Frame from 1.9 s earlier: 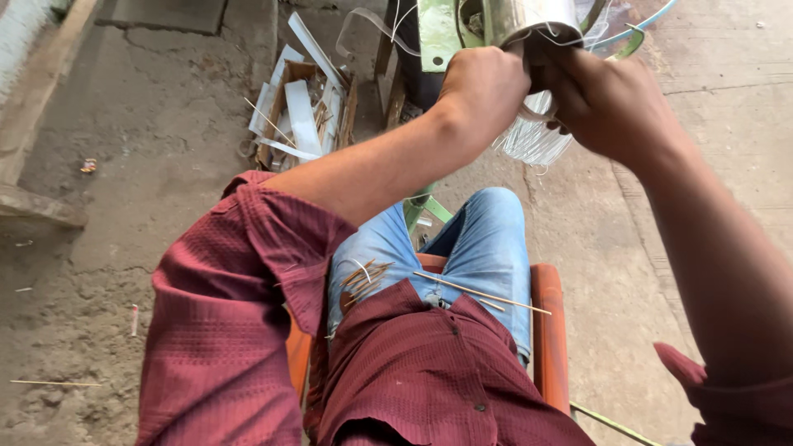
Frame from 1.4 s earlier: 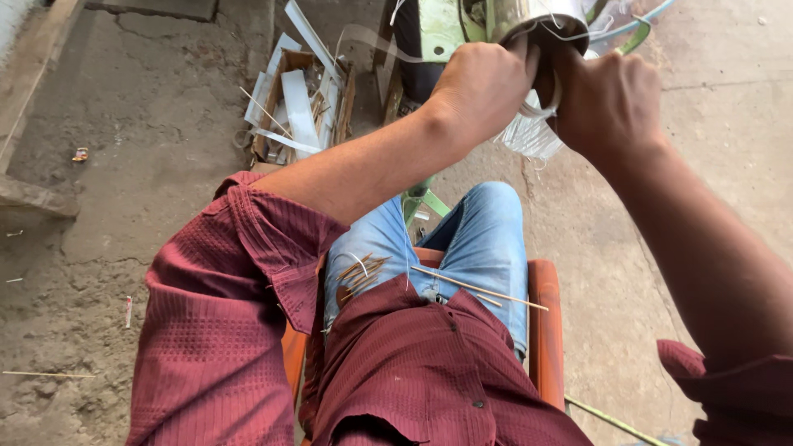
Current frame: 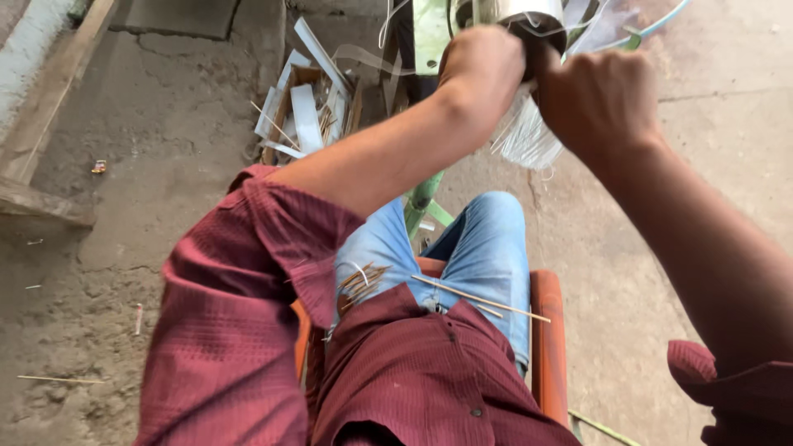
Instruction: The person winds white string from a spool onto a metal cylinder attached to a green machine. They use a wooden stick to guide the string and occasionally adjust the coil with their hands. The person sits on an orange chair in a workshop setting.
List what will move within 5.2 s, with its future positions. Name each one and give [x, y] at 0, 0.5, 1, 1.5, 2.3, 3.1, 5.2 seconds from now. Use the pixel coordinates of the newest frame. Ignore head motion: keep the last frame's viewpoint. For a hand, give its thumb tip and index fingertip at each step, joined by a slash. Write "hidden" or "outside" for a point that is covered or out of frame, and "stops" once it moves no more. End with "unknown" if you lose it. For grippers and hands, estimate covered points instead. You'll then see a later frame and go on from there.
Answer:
shiny metal cylinder: [520, 17] [536, 26] [543, 23] [535, 24] [544, 22] [542, 21] [589, 29]
coil of white string: [530, 129] [537, 141] [553, 148] [550, 150] [545, 147] [542, 144] hidden
left hand: [483, 79]/[478, 71] [494, 86]/[485, 80] [494, 71]/[499, 65] [489, 77]/[487, 75] [503, 75]/[512, 61] [512, 87]/[501, 69] outside
right hand: [546, 65]/[555, 58] [550, 84]/[543, 72] [551, 69]/[550, 63] [551, 77]/[550, 62] [555, 78]/[549, 55] [565, 68]/[564, 79] [618, 143]/[632, 143]

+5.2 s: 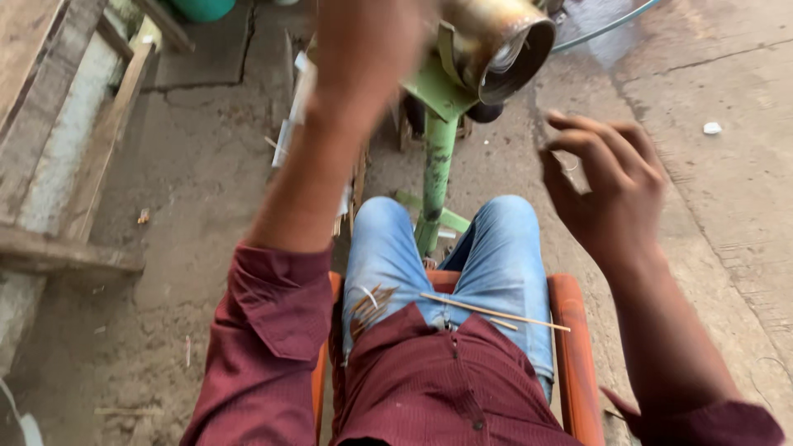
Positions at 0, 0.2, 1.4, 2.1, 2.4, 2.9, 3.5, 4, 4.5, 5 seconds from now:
shiny metal cylinder: [498, 42] [499, 46] [481, 36] [466, 68] [463, 71] [467, 64] [469, 86] hidden hidden hidden
thick wooden stick: hidden hidden hidden hidden hidden hidden hidden [324, 235] [324, 235] [291, 305]
left hand: [427, 16]/outside [466, 70]/[458, 29] [445, 82]/[449, 60] [432, 113]/[434, 91] [447, 139]/[458, 100] [447, 108]/[435, 105] [415, 152]/[442, 122] [272, 255]/[263, 244] [365, 290]/[363, 280] [331, 335]/[324, 327]
right hand: [544, 150]/[554, 149] [491, 134]/[506, 135] [497, 100]/[482, 89] [474, 118]/[487, 86] [463, 115]/[468, 88] [498, 58]/[503, 66] [460, 153]/[476, 84] [557, 274]/[562, 261] [571, 274]/[578, 264] [608, 297]/[616, 288]

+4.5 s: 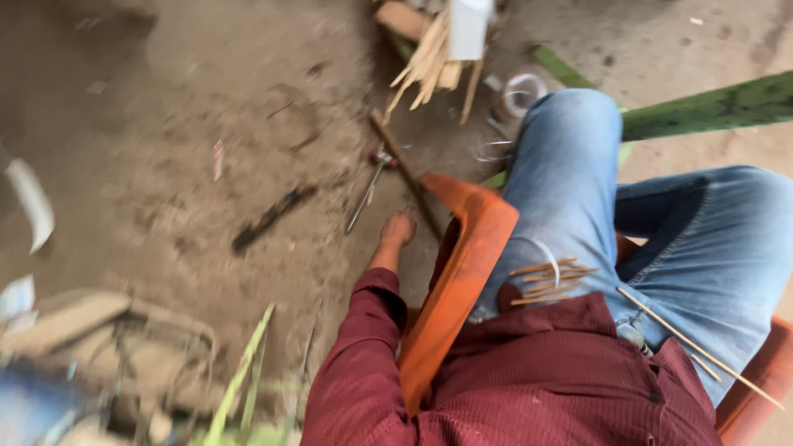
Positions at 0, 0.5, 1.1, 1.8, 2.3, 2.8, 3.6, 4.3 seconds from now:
thick wooden stick: [404, 171] [371, 269] outside outside outside outside outside outside
left hand: [415, 217]/[411, 202] [376, 269]/[366, 258] [546, 366]/[540, 379] unknown
right hand: [727, 273]/[739, 263] [769, 311]/[778, 302] [675, 432]/[701, 394] outside outside outside outside outside

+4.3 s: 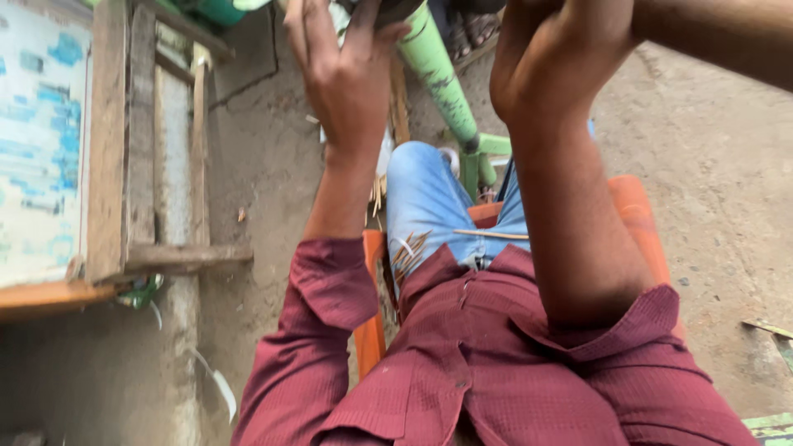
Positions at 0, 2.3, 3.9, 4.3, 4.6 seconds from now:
shiny metal cylinder: [394, 7] hidden outside outside outside
thick wooden stick: [706, 27] [583, 76] outside [574, 106] [569, 218]
right hand: outside/[537, 2] [763, 263]/[724, 243] outside [546, 134]/[546, 107] [438, 262]/[424, 214]

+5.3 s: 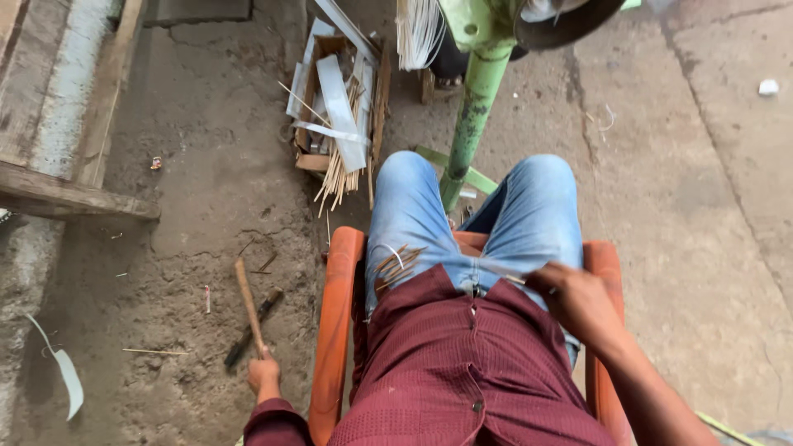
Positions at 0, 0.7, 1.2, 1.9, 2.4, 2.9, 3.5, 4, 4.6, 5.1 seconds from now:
shiny metal cylinder: [564, 17] [564, 17] outside outside outside outside outside outside outside outside
long thin bamboo stick: [502, 269] [492, 295] [524, 297] stops
left hand: [266, 339]/[258, 358] outside outside [556, 16]/outside outside [507, 81]/[509, 69] [477, 86]/[477, 78] [482, 42]/[476, 46] [497, 40]/[490, 47] [501, 44]/[541, 0]
right hand: [533, 286]/[527, 280] [520, 307]/[520, 304] [529, 307]/[523, 282] [595, 75]/[578, 55] [531, 66]/[524, 15] [546, 34]/[543, 30] [559, 42]/outside [587, 9]/[594, 13] [563, 7]/[570, 10] [551, 35]/outside

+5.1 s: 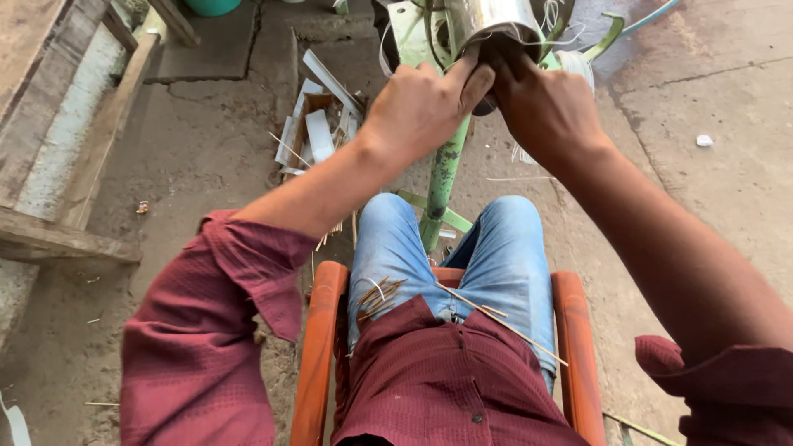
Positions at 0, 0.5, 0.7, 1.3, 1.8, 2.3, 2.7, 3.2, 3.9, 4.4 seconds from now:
shiny metal cylinder: [493, 27] [484, 21] [481, 28] [482, 49] [459, 29] [474, 39] stops
long thin bamboo stick: [502, 323] [502, 323] [502, 323] [502, 323] [478, 303] [568, 294] [540, 284] [551, 286] [555, 289] [577, 284]
left hand: [458, 94]/[488, 60] [449, 103]/[448, 47] [444, 92]/[459, 54] [435, 106]/[447, 75] [485, 143]/[460, 131] [495, 142]/[469, 128] [492, 141]/[464, 131] [486, 139]/[460, 128] [485, 138]/[455, 129] [489, 137]/[461, 134]
right hand: [499, 88]/[492, 53] [493, 89]/[488, 43] [492, 86]/[487, 54] [487, 102]/[478, 74] [489, 317]/[495, 308] [565, 300]/[567, 291] [524, 308]/[527, 301] [526, 305]/[527, 297] [520, 310]/[522, 306] [528, 304]/[525, 297]

